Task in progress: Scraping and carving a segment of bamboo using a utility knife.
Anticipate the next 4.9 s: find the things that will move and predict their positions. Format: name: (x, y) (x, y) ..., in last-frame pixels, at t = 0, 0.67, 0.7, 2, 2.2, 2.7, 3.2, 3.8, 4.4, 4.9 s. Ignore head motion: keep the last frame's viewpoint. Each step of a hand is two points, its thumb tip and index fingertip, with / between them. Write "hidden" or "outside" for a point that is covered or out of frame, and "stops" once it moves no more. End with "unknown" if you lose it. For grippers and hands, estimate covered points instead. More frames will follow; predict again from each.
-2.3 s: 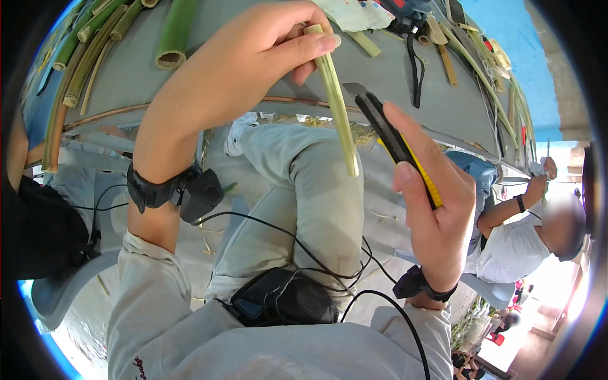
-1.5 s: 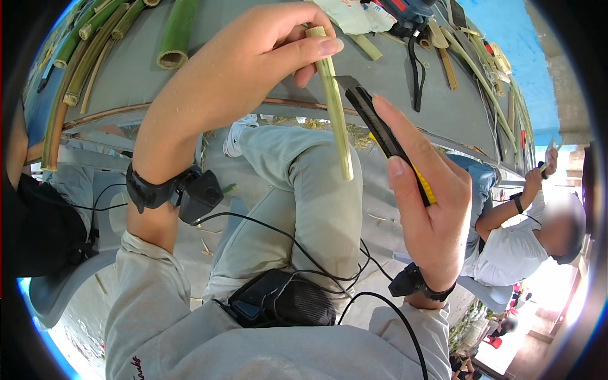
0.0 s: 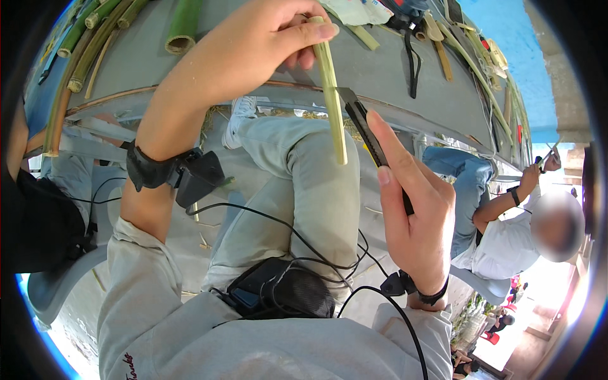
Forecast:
pale peeled bamboo segment: (331, 90) (328, 88) (328, 87) (437, 255) (440, 253) (420, 206) (405, 181) (379, 153) (368, 128) (372, 128)
yellow and black utility knife: (377, 150) (381, 198) (383, 200) (464, 265) (422, 305) (411, 264) (405, 235) (391, 196) (377, 161) (385, 163)
left hand: (337, 25)/(321, 46) (333, 25)/(319, 43) (332, 25)/(318, 43) (383, 338)/(386, 287) (374, 331)/(386, 294) (380, 296)/(379, 267) (375, 266)/(367, 254) (362, 231)/(350, 225) (357, 194)/(347, 189) (361, 193)/(349, 189)
right hand: (388, 176)/(375, 116) (392, 211)/(383, 164) (395, 214)/(386, 168) (398, 276)/(401, 252) (385, 309)/(398, 288) (382, 272)/(392, 253) (381, 242)/(388, 230) (370, 207)/(375, 197) (364, 170)/(369, 162) (368, 171)/(369, 164)

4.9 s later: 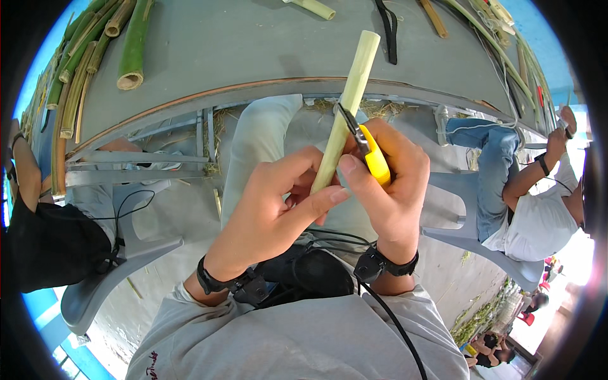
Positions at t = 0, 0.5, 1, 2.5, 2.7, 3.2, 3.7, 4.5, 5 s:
pale peeled bamboo segment: (348, 110) (342, 116) (340, 115) (343, 112) (342, 113) (352, 122) (333, 145) (253, 159) (301, 198)
yellow and black utility knife: (369, 150) (382, 161) (362, 158) (371, 157) (362, 159) (368, 160) (382, 162) (374, 205) (368, 208)
left hand: (343, 190)/(332, 186) (337, 190)/(325, 190) (334, 193)/(328, 182) (334, 191)/(327, 184) (334, 190)/(324, 183) (332, 188)/(316, 181) (299, 167)/(291, 163) (175, 122)/(191, 139) (289, 137)/(269, 165)
right hand: (347, 164)/(350, 154) (349, 172)/(357, 170) (339, 169)/(348, 161) (339, 167)/(346, 161) (337, 165)/(345, 160) (338, 172)/(345, 166) (351, 175)/(360, 163) (359, 213)/(364, 192) (332, 219)/(334, 184)

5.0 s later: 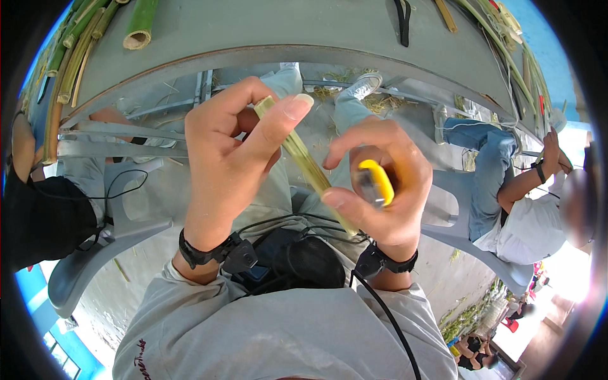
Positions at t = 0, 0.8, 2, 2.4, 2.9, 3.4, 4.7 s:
pale peeled bamboo segment: (307, 165) (296, 156) (283, 16) (273, 19) (283, 23) (283, 30) (287, 30)
yellow and black utility knife: (374, 182) (392, 153) outside outside outside outside outside
left hand: (300, 100)/(275, 130) (283, 79)/(268, 118) (214, 37)/(227, 6) (217, 49)/(224, 17) (221, 46)/(238, 12) (221, 44)/(244, 15) (229, 39)/(241, 16)
right hand: (336, 193)/(341, 155) (344, 165)/(355, 148) outside unknown

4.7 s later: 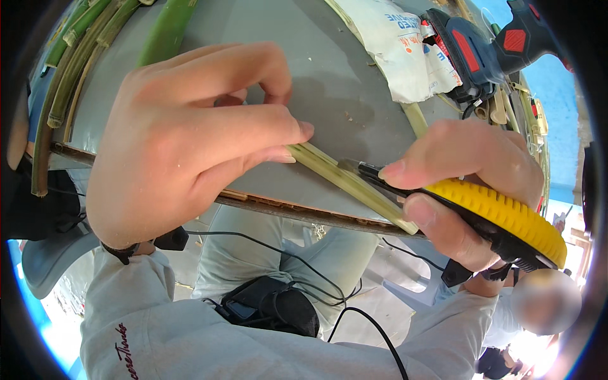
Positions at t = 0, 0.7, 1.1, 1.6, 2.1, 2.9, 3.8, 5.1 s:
pale peeled bamboo segment: (348, 182) (345, 182) (342, 179) (347, 179) (357, 149) (361, 148) (360, 143) (340, 175)
yellow and black utility knife: (465, 204) (463, 223) (459, 244) (483, 280) (491, 197) (476, 195) (476, 198) (440, 204)
left hand: (275, 156)/(298, 129) (269, 160)/(284, 128) (267, 153)/(284, 130) (246, 148)/(279, 124) (259, 125)/(276, 110) (284, 119)/(279, 109) (267, 111)/(284, 99) (277, 153)/(289, 129)
right hand: (408, 209)/(403, 173) (411, 219)/(399, 198) (413, 244)/(404, 225) (447, 269)/(459, 252) (465, 153)/(471, 137) (450, 155)/(463, 139) (453, 155)/(464, 141) (389, 234)/(390, 165)

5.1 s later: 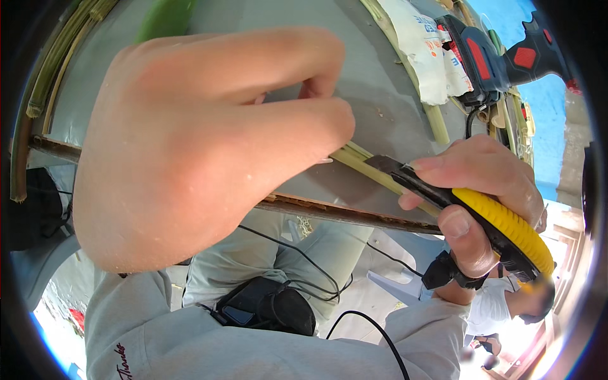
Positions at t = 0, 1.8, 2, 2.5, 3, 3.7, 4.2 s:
yellow and black utility knife: (475, 207) (474, 196) (475, 190) (471, 203) (473, 203) (464, 196) (486, 154)
left hand: (308, 149)/(327, 124) (322, 152)/(352, 113) (344, 151)/(367, 108) (306, 160)/(320, 119) (333, 157)/(339, 117) (292, 151)/(312, 128) (305, 137)/(324, 111)
right hand: (431, 235)/(426, 168) (421, 205)/(406, 150) (425, 201)/(410, 150) (416, 206)/(411, 155) (417, 219)/(409, 172) (423, 277)/(419, 129) (505, 205)/(516, 137)

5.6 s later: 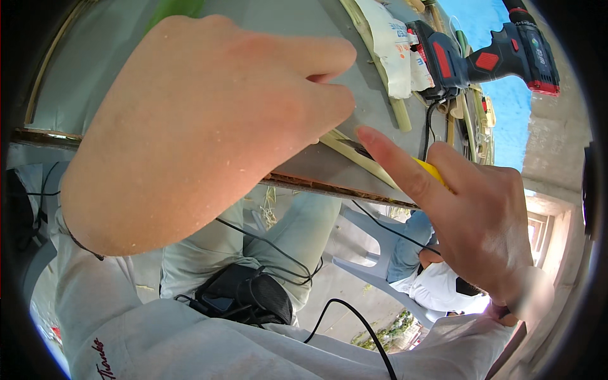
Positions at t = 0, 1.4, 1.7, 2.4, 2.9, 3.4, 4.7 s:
pale peeled bamboo segment: (361, 160) (364, 166) (370, 171) (357, 156) (346, 155) (345, 130) (422, 203)
yellow and black utility knife: (418, 169) (436, 206) (435, 220) (465, 174) (445, 150) (446, 152) (453, 155)
left hand: (300, 128)/(305, 112) (293, 125)/(304, 109) (316, 128)/(330, 110) (285, 127)/(310, 111) (287, 136)/(307, 116) (283, 123)/(292, 102) (365, 258)/(363, 223)
right hand: (423, 219)/(374, 134) (442, 234)/(406, 178) (441, 236)/(413, 194) (457, 179)/(470, 154) (439, 155)/(448, 142) (440, 156)/(449, 143) (448, 157)/(453, 147)

